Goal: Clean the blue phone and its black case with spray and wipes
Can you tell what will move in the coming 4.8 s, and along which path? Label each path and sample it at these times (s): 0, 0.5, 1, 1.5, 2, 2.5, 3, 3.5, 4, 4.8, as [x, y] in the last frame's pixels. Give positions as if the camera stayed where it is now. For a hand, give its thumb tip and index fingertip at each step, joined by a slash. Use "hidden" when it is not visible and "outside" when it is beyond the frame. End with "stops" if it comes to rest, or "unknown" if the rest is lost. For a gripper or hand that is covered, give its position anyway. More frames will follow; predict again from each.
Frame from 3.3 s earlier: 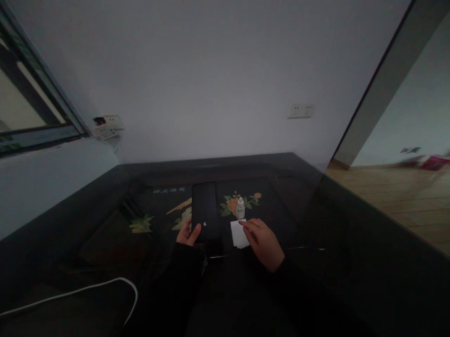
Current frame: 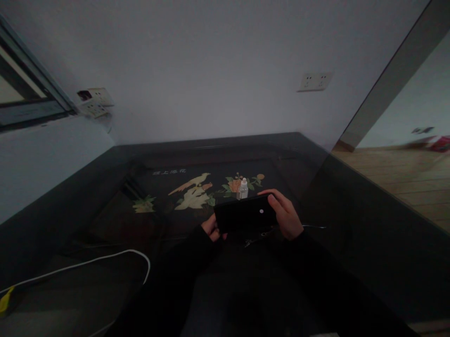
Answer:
right hand: [269, 195]/[260, 196] [269, 196]/[260, 195] [269, 197]/[261, 196] [268, 198]/[261, 197] [269, 197]/[261, 196] [268, 198]/[261, 197] [269, 195]/[265, 203] [270, 193]/[265, 200] [266, 196]/[265, 203] [265, 197]/[269, 208]

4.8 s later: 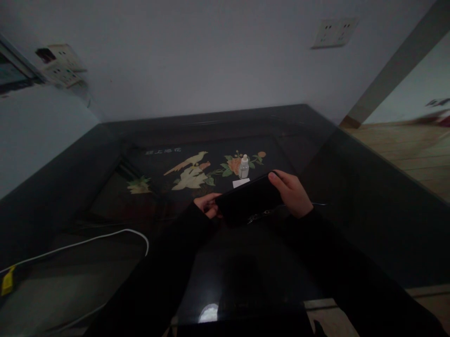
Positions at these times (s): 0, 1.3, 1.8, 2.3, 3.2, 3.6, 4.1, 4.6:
blue smartphone: [250, 198] [248, 200] [244, 195] [239, 197] [229, 196] [215, 198] [187, 185] hidden
black phone case: [251, 199] [251, 200] [249, 196] [244, 199] [243, 198] [252, 202] [233, 192] [227, 190]
left hand: [224, 207]/[225, 198] [222, 206]/[224, 200] [215, 196]/[218, 182] [224, 218]/[216, 181] [203, 217]/[200, 174] [193, 221]/[186, 172] [142, 174]/[174, 165] unknown
right hand: [269, 175]/[272, 186] [269, 180]/[271, 189] [268, 175]/[266, 182] [261, 178]/[259, 186] [257, 186]/[254, 189] [248, 193]/[246, 194] [243, 197]/[245, 181] [229, 208]/[231, 190]

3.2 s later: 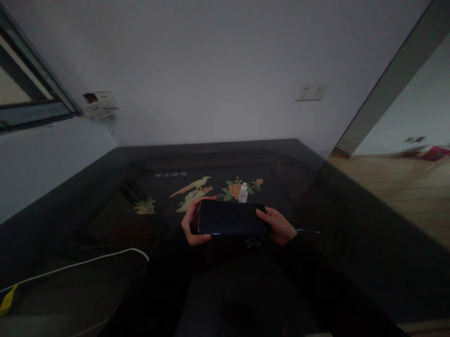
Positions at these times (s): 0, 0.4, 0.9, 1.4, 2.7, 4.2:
blue smartphone: [231, 219] [219, 222] [194, 209] hidden [205, 215] [203, 214]
black phone case: [243, 222] [251, 226] [234, 216] [228, 213] [225, 213] [222, 210]
left hand: [209, 237]/[208, 199] [202, 240]/[199, 197] [160, 197]/[186, 190] unknown
right hand: [254, 211]/[252, 214] [247, 217]/[245, 218] [242, 220]/[244, 206] [230, 231]/[232, 214] [231, 235]/[234, 234] [243, 184]/[245, 182]

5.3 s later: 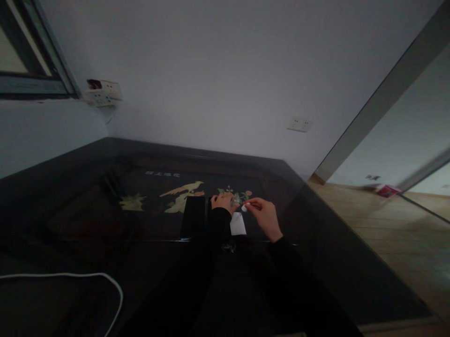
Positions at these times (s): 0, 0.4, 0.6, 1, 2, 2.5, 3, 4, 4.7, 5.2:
black phone case: [210, 215] [210, 215] [210, 215] [210, 215] [210, 215] [210, 215] [210, 215] [211, 224] [204, 220] [199, 216]
white wipe: [238, 224] [238, 224] [238, 224] [238, 224] [238, 224] [237, 224] [237, 221] [216, 235] [217, 235] [216, 240]
small white bottle cap: [244, 208] [249, 195] [245, 183] [239, 191] stops
left hand: [238, 205]/[234, 199] [239, 205]/[234, 200] [238, 205]/[234, 200] [238, 205]/[234, 200] [239, 207]/[234, 198] [215, 213]/[211, 208] [212, 215]/[208, 213] [204, 217]/[222, 218] unknown
right hand: [247, 204]/[246, 204] [251, 192]/[250, 191] [248, 179]/[247, 178] [240, 187]/[240, 187] [243, 205]/[251, 209] [241, 222]/[244, 218] [236, 215]/[238, 211] [221, 243]/[210, 231] [221, 245]/[212, 240] [218, 249]/[211, 240]

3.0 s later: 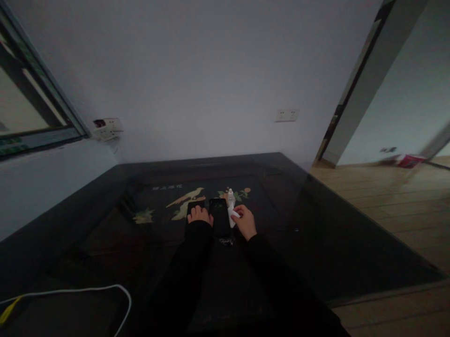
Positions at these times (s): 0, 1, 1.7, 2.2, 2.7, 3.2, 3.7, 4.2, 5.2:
black phone case: [220, 217] [217, 227] [210, 224] [205, 221] [206, 223] [207, 223] [223, 243] [216, 231] [221, 245]
white wipe: [233, 217] [211, 232] [213, 232] [213, 237] [213, 237] [214, 233] [226, 218] [221, 240] [231, 225]
left hand: [210, 216]/[207, 214] [202, 217]/[220, 216] unknown
right hand: [232, 212]/[234, 208] [216, 237]/[206, 228] [217, 239]/[208, 236] [215, 243]/[208, 236] [219, 237]/[210, 235] [221, 235]/[211, 234] [236, 219]/[223, 214] [221, 238]/[215, 235] [233, 224]/[228, 223]

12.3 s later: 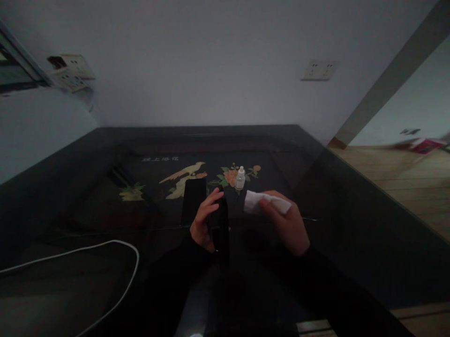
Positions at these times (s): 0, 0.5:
black phone case: [222, 229] [217, 220]
white wipe: [264, 202] [229, 269]
left hand: [229, 226]/[217, 207] [218, 220]/[213, 200]
right hand: [261, 203]/[255, 202] [230, 265]/[214, 260]

